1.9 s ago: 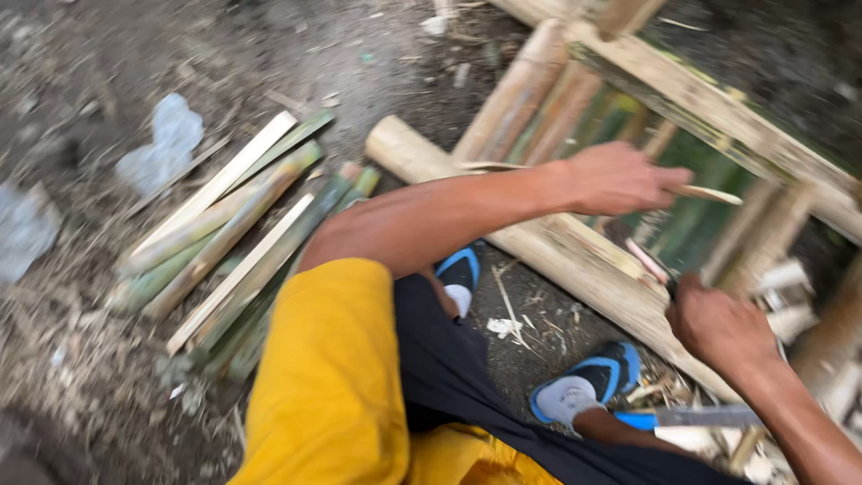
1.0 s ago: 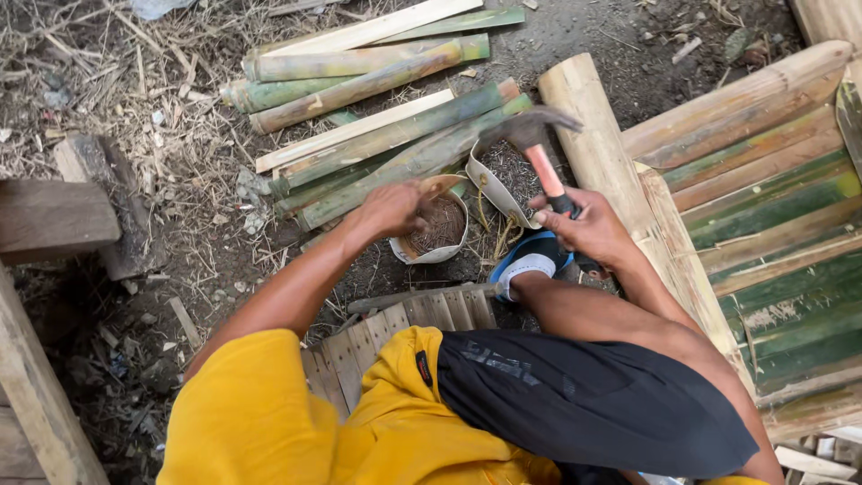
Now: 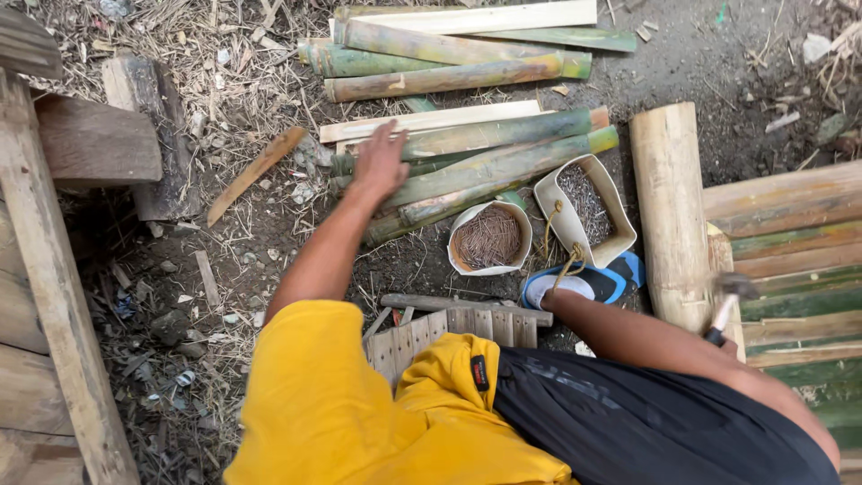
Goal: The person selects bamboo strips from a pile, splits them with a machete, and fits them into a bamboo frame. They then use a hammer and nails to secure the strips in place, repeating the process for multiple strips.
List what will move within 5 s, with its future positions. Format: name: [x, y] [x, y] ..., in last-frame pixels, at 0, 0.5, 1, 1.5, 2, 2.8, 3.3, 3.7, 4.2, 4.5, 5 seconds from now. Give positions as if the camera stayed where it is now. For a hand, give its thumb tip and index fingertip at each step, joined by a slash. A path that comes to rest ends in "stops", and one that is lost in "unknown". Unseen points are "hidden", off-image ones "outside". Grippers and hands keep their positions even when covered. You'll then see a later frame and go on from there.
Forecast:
claw hammer: [725, 310] [706, 289] [701, 283] [711, 269] [719, 266] [703, 281] [692, 283] [686, 279] [684, 290] [670, 291] [667, 288]
brown and yellow bamboo strip: [444, 78] [444, 78] [444, 78] [444, 78] [444, 78] [389, 64] [421, 73] stops
gray-green bamboo strip: [438, 47] [438, 47] [438, 47] [438, 47] [438, 47] [403, 40] [424, 49] [432, 58] stops
wide green bamboo strip: [377, 63] [377, 63] [377, 63] [377, 63] [377, 63] [377, 63] [384, 32] [460, 41] stops
long pale bamboo strip: [465, 19] [465, 19] [465, 19] [465, 19] [465, 19] [465, 19] [465, 19] outside [422, 61] [398, 75] [398, 75]
narrow bamboo strip with pale inside: [431, 120] [431, 120] [401, 86] [433, 80] [430, 118] [421, 110] hidden hidden hidden hidden hidden
narrow bamboo strip with pale inside: hidden [426, 131] [424, 118] [425, 120] [450, 120] [440, 109] [440, 109] [440, 109] hidden hidden hidden
green bamboo strip with orange tip: [471, 136] [449, 142] [479, 108] stops
left hand: [402, 170]/[402, 127] [419, 179]/[427, 150] [408, 132]/[399, 107] [401, 117]/[393, 102] [404, 141]/[410, 133] [422, 108]/[405, 60] [411, 63]/[393, 26] [397, 39]/[380, 3] [422, 93]/[417, 77] [410, 53]/[395, 14] [384, 36]/[371, 18]
right hand: [666, 307]/[672, 311] [562, 286]/[570, 289] [547, 282]/[558, 285] [614, 282]/[630, 286] [680, 286]/[704, 291] [666, 303]/[695, 312] [657, 307]/[681, 319] [654, 305]/[675, 313] [646, 307]/[670, 318] [637, 307]/[659, 319] [634, 305]/[656, 317]

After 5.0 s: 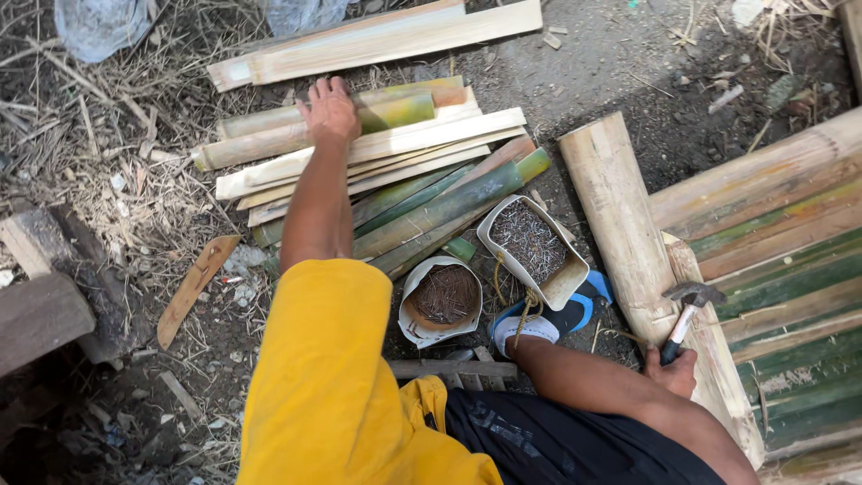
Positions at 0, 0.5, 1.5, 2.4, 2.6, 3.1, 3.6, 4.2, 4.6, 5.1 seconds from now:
claw hammer: [684, 322] [674, 295] [676, 340] [774, 425] stops
tan-green bamboo strip with a node at one end: [317, 131] hidden hidden outside outside outside outside outside outside outside
left hand: [357, 103]/[342, 87] [421, 98]/[424, 93] [736, 263]/[743, 253] outside [853, 478]/[848, 478] outside outside outside outside outside
right hand: [650, 342]/[676, 354] [641, 317]/[662, 320] outside outside outside outside outside outside outside outside

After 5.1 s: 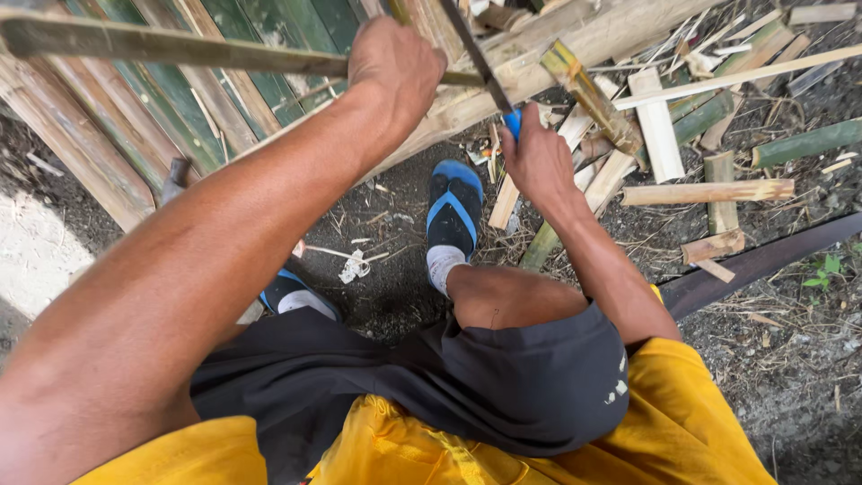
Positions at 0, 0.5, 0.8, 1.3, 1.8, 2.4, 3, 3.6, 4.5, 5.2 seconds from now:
blue-handled machete: [475, 54] [478, 58] [564, 56] [559, 62] [488, 68] [498, 50] [500, 48] [520, 69] [496, 75] [481, 67]
tan-green bamboo strip with a node at one end: [249, 57] [246, 70] [253, 82] [260, 87] [280, 133] [367, 133] [411, 43] [410, 36] [275, 118] [296, 126]
left hand: [396, 81]/[406, 58] [398, 81]/[404, 67] [391, 81]/[400, 75] [386, 89]/[396, 78] [388, 101]/[394, 79] [358, 75]/[354, 56] outside [391, 82]/[379, 41] [359, 105]/[385, 91] [388, 117]/[384, 102]
right hand: [504, 127]/[526, 117] [499, 128]/[520, 114] [534, 119]/[557, 104] [533, 121]/[557, 107] [489, 147]/[491, 142] [479, 163]/[482, 161] [464, 156]/[474, 149] [506, 167]/[519, 153] [506, 142]/[526, 124] [493, 143]/[502, 138]

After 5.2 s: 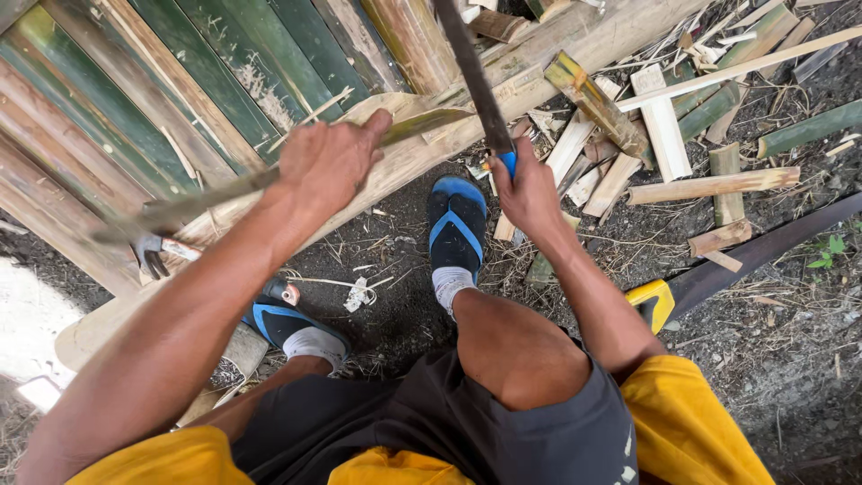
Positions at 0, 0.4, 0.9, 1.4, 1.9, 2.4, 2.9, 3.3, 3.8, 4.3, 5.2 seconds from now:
blue-handled machete: [473, 74] [488, 53] [508, 34] [524, 31] [552, 47] [534, 49] [540, 52] [607, 38] [407, 64] [465, 130] [613, 55]
tan-green bamboo strip with a node at one end: [276, 175] [399, 130] [381, 58] [393, 64] [401, 66] [399, 72] [405, 80] [318, 71] [452, 107] [434, 146] [511, 97]
left hand: [377, 151]/[370, 133] [385, 166]/[375, 139] outside outside [368, 70]/[391, 33] [395, 127]/[421, 84] [399, 128]/[423, 81] [418, 106]/[405, 62] [456, 144]/[427, 136] [405, 243]/[380, 201] [452, 214]/[447, 176]
right hand: [494, 162]/[504, 153] [478, 154]/[478, 152] [466, 170]/[481, 159] [462, 161]/[480, 149] [471, 155]/[490, 147] [467, 155]/[483, 147] [470, 160]/[486, 154] [523, 159]/[554, 132] [481, 176]/[491, 142] [480, 169]/[493, 150] [591, 147]/[628, 122]

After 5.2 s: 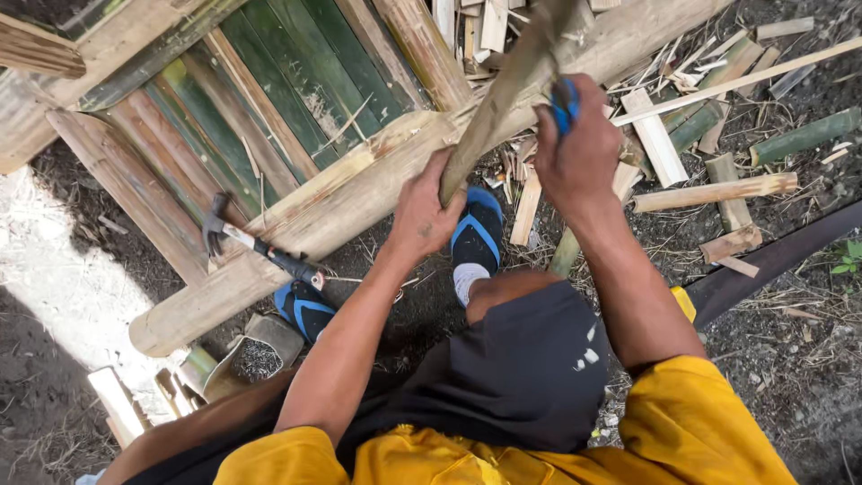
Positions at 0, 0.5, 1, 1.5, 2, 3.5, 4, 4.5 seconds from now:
blue-handled machete: [555, 61] [480, 80] [527, 70] [512, 76] [520, 75] [511, 79] [518, 77] [527, 81]
tan-green bamboo strip with a node at one end: [496, 108] [454, 177] [465, 198] [475, 204] [477, 203] [459, 201] [449, 205] [444, 201]
left hand: [452, 200]/[449, 172] [465, 194]/[454, 195] [467, 169]/[475, 192] [476, 168]/[486, 194] [481, 170]/[488, 190] [471, 176]/[471, 193] [461, 188]/[453, 195] [454, 180]/[456, 187]
right hand: [549, 128]/[573, 107] [499, 151]/[519, 133] [521, 170]/[539, 148] [516, 164]/[529, 151] [519, 161]/[534, 145] [518, 159]/[536, 142] stops

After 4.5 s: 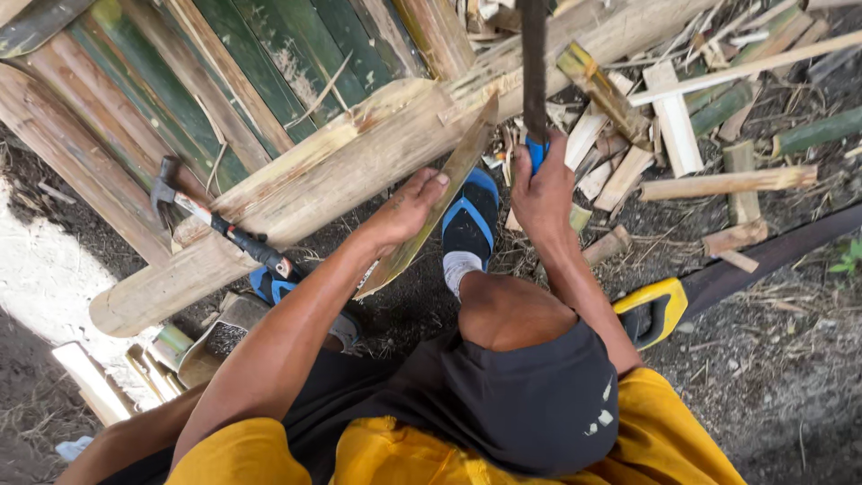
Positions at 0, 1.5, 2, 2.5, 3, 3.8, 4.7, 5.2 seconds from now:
blue-handled machete: [535, 70] [469, 89] [498, 98] [504, 95] [520, 84] [522, 79] [494, 64] [499, 71]
tan-green bamboo strip with a node at one end: [434, 199] [399, 136] [382, 47] [381, 39] [382, 28] [385, 20] [374, 105] [378, 104]
left hand: [445, 179]/[447, 183] [369, 168]/[383, 133] [326, 13]/[382, 31] [334, 18]/[393, 28] [383, 5]/outside outside [413, 115]/[413, 99] [414, 119]/[416, 103]
right hand: [519, 154]/[539, 139] [513, 148]/[534, 143] [506, 164]/[517, 168] [502, 162]/[509, 172] [504, 155]/[510, 161] [496, 157]/[508, 162] [538, 141]/[551, 123] [533, 142]/[549, 140]

